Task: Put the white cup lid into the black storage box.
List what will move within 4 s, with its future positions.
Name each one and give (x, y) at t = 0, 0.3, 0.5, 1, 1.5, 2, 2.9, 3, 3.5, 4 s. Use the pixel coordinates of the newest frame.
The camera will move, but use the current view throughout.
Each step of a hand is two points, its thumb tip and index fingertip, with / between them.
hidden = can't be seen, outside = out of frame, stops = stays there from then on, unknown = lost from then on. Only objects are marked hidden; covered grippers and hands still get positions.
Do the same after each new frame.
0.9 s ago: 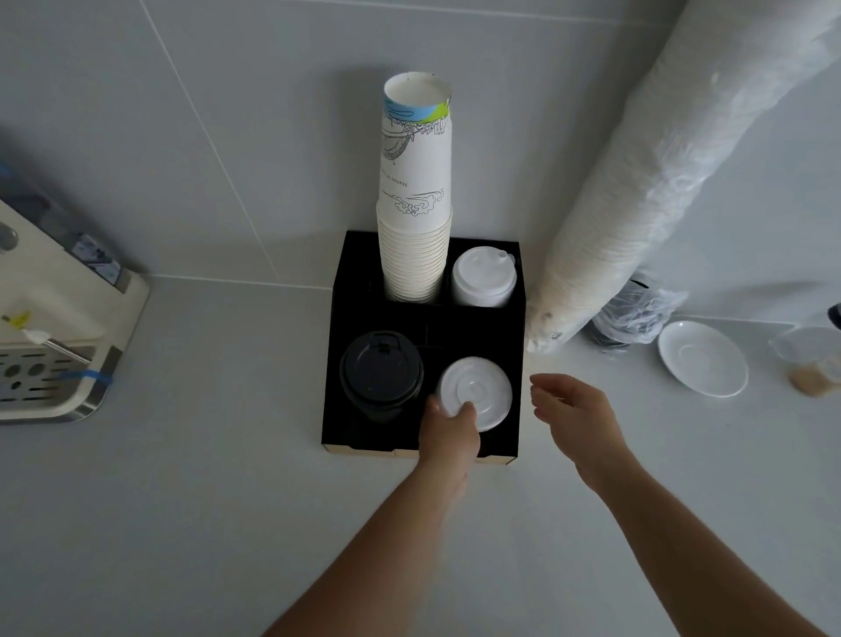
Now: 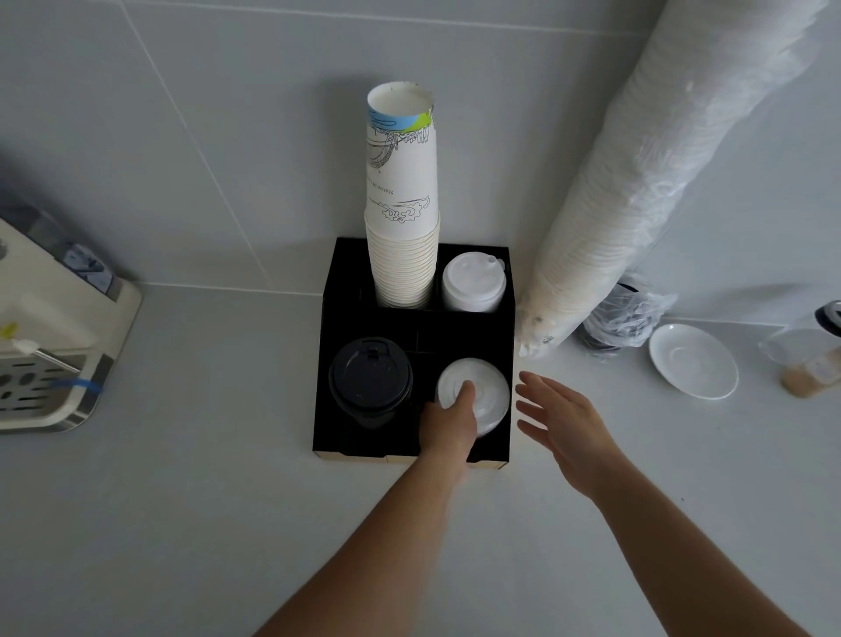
stack of black cup lids: (371, 377) (371, 377) (371, 377) (376, 367) (382, 362) (377, 369) (378, 388) stops
left hand: (469, 380)/(457, 396) (462, 427)/(460, 441) (371, 433)/(388, 437) (338, 365)/(351, 379) (341, 344)/(353, 366) (333, 354)/(347, 365) (451, 283)/(446, 297) (458, 286)/(438, 297) (462, 288)/(460, 289) (469, 275)/(461, 287)
right hand: (525, 380)/(516, 375) (523, 359)/(511, 355) (459, 358)/(455, 336) (385, 353)/(381, 342) (389, 348)/(386, 341) (390, 356)/(370, 345) (492, 306)/(497, 279) (492, 306)/(497, 273) (475, 299)/(491, 263) (490, 292)/(494, 257)

